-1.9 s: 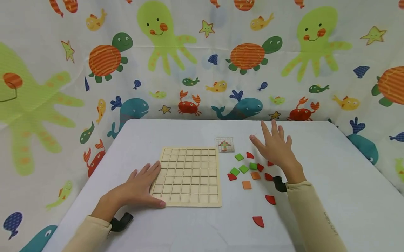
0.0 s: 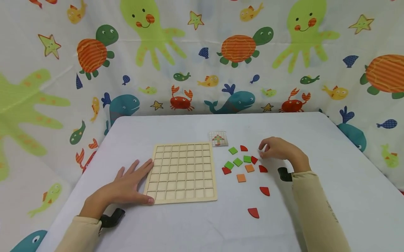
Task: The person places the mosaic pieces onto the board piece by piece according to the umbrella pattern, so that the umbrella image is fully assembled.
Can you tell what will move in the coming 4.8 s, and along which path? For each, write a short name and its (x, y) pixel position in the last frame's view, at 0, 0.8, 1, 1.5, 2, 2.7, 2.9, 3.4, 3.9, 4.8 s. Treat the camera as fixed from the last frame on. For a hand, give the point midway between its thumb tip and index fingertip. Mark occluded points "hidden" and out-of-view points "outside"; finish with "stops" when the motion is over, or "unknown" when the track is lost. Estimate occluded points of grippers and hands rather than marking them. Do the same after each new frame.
red triangle tile: hidden hidden hidden hidden (230, 130) (187, 143) (183, 150) (182, 155) stops
right hand: (257, 155) (258, 155) (260, 155) (259, 150) (227, 131) (184, 144) (181, 149) (178, 155) (179, 155) (209, 145)

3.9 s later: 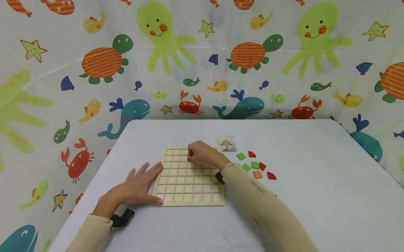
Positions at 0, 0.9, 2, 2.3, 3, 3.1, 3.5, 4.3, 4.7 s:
red quarter-circle tile: (252, 155) hidden (250, 153) (250, 153) (248, 148) (246, 145) (229, 139) (184, 154) (182, 163)
right hand: (187, 158) (216, 149) (248, 155) (248, 156) (246, 150) (244, 146) (227, 138) (182, 152) (179, 161)

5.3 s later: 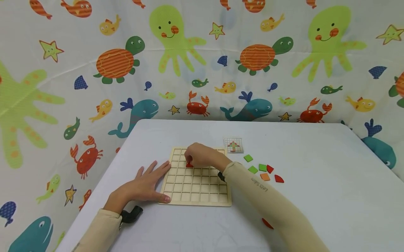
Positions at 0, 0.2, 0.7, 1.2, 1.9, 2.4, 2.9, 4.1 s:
green square tile: (263, 167) (263, 167) (263, 167) (263, 167) (261, 165) (258, 157) (234, 147) (197, 163)
right hand: (186, 164) (185, 161) (207, 151) (244, 153) (257, 166) (254, 156) (231, 146) (195, 161)

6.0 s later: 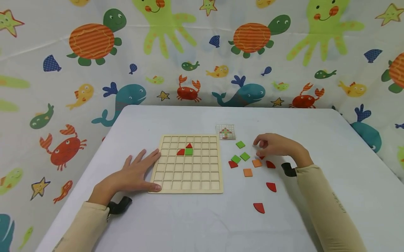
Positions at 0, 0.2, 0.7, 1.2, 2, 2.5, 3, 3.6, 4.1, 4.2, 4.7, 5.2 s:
red quarter-circle tile: (261, 157) (260, 154) (260, 150) (251, 144) (234, 134) (203, 135) (197, 152) (196, 153) (196, 155) stops
right hand: (251, 152) (253, 154) (255, 153) (253, 151) (231, 133) (202, 133) (195, 150) (195, 151) (192, 153) (192, 154) (193, 154) (198, 148)

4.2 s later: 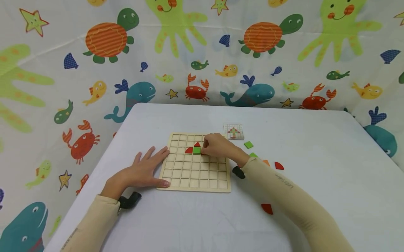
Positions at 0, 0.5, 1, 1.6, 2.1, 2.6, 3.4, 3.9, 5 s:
red quarter-circle tile: (279, 166) (279, 166) (279, 166) (279, 166) (279, 166) (279, 164) (275, 146) (243, 135) (180, 157)
right hand: (199, 151) (199, 151) (205, 145) (238, 144) (256, 145) (271, 163) (269, 150) (239, 136) (178, 157)

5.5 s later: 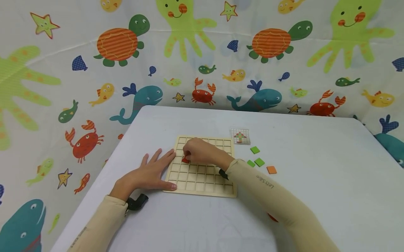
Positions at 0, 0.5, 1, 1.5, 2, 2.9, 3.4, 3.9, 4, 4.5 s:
green square tile: (259, 162) (259, 162) (259, 162) (259, 162) (259, 162) (261, 161) (247, 149) (204, 154) (200, 155) (194, 161)
right hand: (183, 159) (182, 160) (188, 155) (221, 147) (252, 153) (255, 161) (240, 149) (201, 153) (197, 155) (192, 159)

